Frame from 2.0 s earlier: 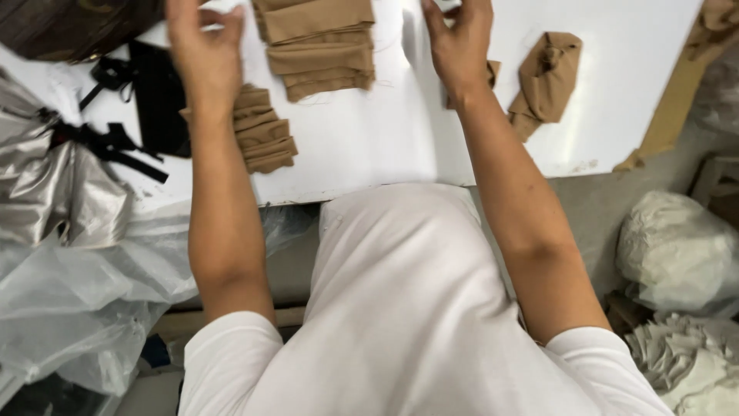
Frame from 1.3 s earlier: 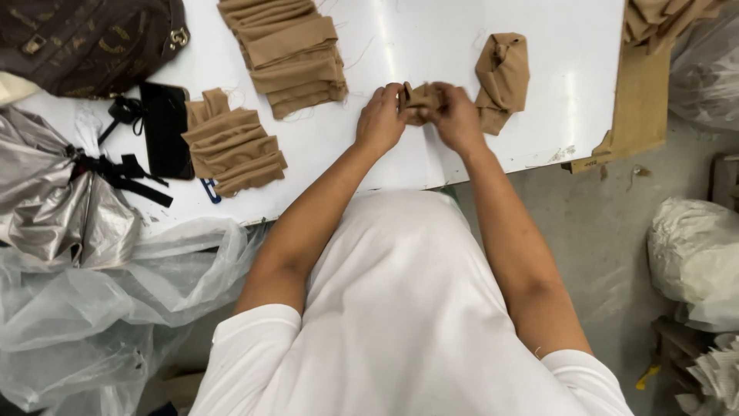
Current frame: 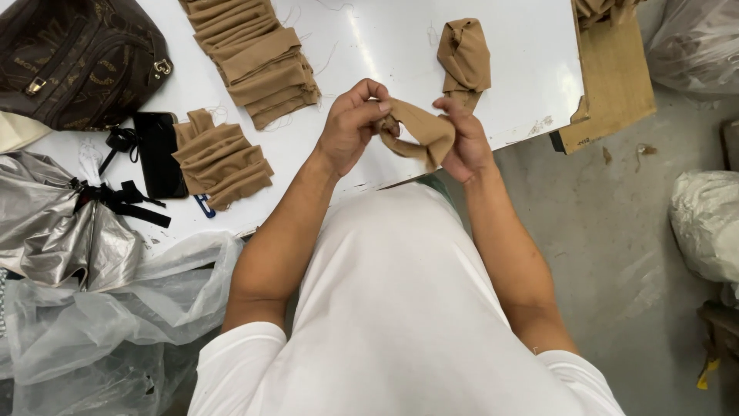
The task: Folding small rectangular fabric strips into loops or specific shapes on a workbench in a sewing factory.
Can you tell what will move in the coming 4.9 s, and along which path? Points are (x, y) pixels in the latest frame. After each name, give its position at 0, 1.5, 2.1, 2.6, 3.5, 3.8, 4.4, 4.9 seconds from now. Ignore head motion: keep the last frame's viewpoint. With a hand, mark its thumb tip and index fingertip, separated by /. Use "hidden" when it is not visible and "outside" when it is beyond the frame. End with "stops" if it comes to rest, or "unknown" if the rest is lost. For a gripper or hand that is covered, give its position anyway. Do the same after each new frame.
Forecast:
tan fabric strip: (423, 131) (412, 134) (388, 162) (383, 154) (318, 119) (262, 72) (264, 60) (264, 60)
tan fabric strip: (461, 95) (461, 95) (461, 95) (461, 95) (461, 95) (461, 95) (461, 95) (445, 101)
left hand: (391, 108)/(392, 103) (367, 136)/(374, 123) (358, 160)/(358, 161) (353, 155)/(349, 154) (285, 125)/(275, 125) (224, 76)/(217, 74) (171, 187)/(174, 186) (244, 173)/(248, 175)
right hand: (452, 102)/(434, 106) (459, 137)/(443, 108) (416, 151)/(413, 143) (406, 154)/(399, 141) (350, 108)/(354, 96) (300, 50)/(308, 49) (462, 79)/(491, 56) (479, 68)/(480, 49)

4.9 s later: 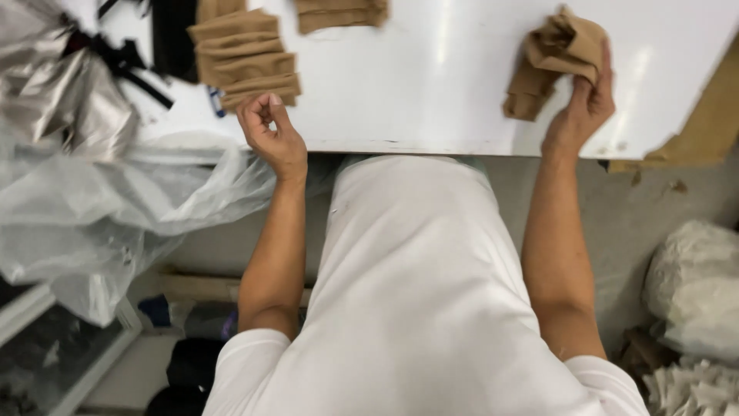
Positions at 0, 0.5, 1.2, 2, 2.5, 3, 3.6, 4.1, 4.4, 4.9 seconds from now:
tan fabric strip: (570, 46) (583, 55) (635, 95) (547, 88) (524, 96) (524, 95) (497, 110) (471, 140) (427, 129) (417, 147)
tan fabric strip: (528, 92) (539, 93) (567, 118) (541, 59) stops
left hand: (272, 98)/(275, 101) (482, 98)/(480, 93) (646, 57)/(630, 68) (560, 54)/(555, 69) (540, 47)/(536, 85) (522, 39)/(523, 70) (516, 65)/(526, 77) (443, 122)/(446, 104) (404, 132)/(402, 118) (386, 145)/(387, 138)
right hand: (588, 71)/(603, 46) (591, 96)/(603, 86) (649, 121)/(608, 83) (541, 121)/(546, 89) (521, 126)/(535, 80) (542, 109)/(578, 74) (521, 133)/(513, 132) (532, 153)/(527, 161) (464, 130)/(468, 139) (455, 152)/(458, 159)

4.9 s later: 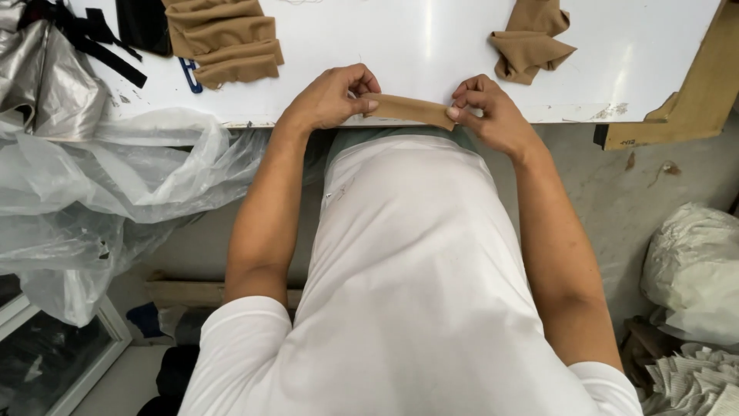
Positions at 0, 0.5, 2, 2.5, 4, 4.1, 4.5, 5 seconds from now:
tan fabric strip: (408, 110) (399, 91) (245, 60) (262, 83) (262, 83) (266, 81) (229, 85) outside
left hand: (374, 104)/(375, 97) (370, 93)/(364, 79) (188, 63)/(179, 68) (190, 90)/(187, 84) (226, 90)/(219, 85) (223, 85)/(219, 92) (216, 76)/(201, 70) outside
right hand: (449, 109)/(452, 118) (431, 94)/(436, 84) (269, 49)/(272, 43) (301, 57)/(296, 48) (537, 60)/(567, 41) (540, 58)/(561, 41) (542, 60)/(552, 48) (553, 61)/(559, 50)

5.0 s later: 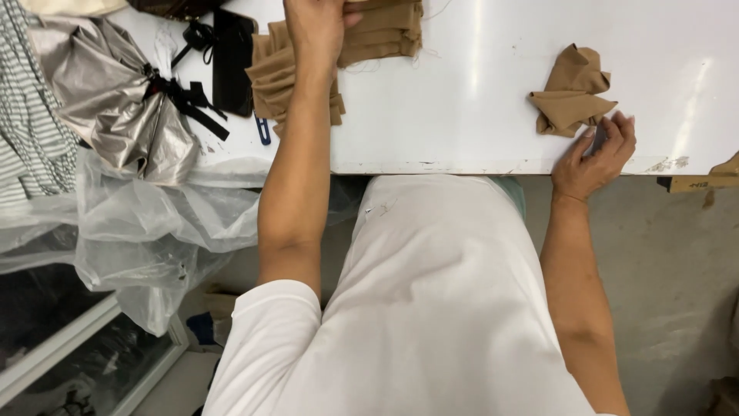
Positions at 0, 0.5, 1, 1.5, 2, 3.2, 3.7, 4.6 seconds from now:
tan fabric strip: (356, 9) outside (354, 3) (342, 121) (312, 138) stops
tan fabric strip: (569, 111) (569, 111) (569, 111) (569, 111) (569, 111) (569, 111) (647, 88) (617, 117)
left hand: outside outside outside (320, 116)/(315, 106) (279, 141)/(279, 137) (241, 153)/(247, 159) (532, 136)/(525, 105) (608, 76)/(603, 74)
right hand: (601, 128)/(607, 117) (602, 130)/(606, 116) (602, 132)/(603, 118) (597, 132)/(598, 119) (596, 129)/(594, 116) (584, 116)/(605, 100) (658, 102)/(655, 106) (678, 120)/(678, 97)

